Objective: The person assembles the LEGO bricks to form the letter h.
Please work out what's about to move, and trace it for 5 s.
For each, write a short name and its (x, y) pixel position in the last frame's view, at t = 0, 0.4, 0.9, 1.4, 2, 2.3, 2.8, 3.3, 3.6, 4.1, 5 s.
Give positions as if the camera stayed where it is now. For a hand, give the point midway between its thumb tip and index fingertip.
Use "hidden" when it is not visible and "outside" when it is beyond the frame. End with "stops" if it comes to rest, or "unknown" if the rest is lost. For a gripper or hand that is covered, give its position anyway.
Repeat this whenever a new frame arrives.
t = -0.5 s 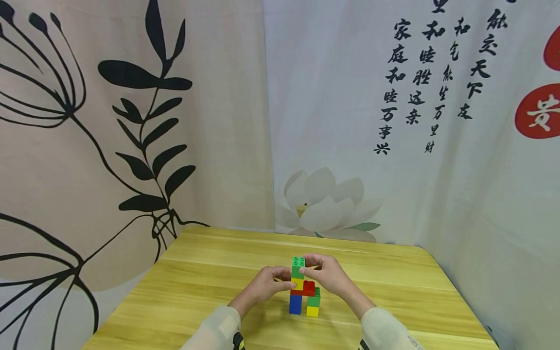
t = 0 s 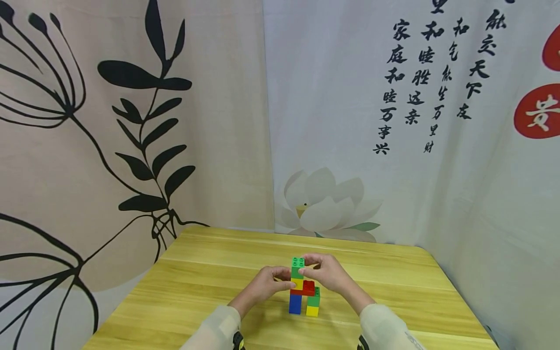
right hand: (293, 266) (293, 266) (293, 266) (293, 266) (293, 267) (293, 267) (296, 265) (310, 270) (313, 279) (313, 288) (311, 292)

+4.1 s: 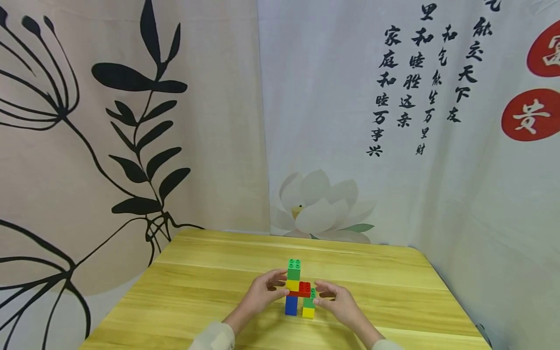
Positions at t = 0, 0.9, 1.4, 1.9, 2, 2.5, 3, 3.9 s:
green square LEGO brick: (294, 270) (294, 270) (293, 263) (292, 260) (292, 260) (292, 259) (290, 261) (289, 265)
right hand: (308, 290) (306, 293) (305, 292) (305, 294) (305, 294) (304, 297) (302, 300) (302, 303)

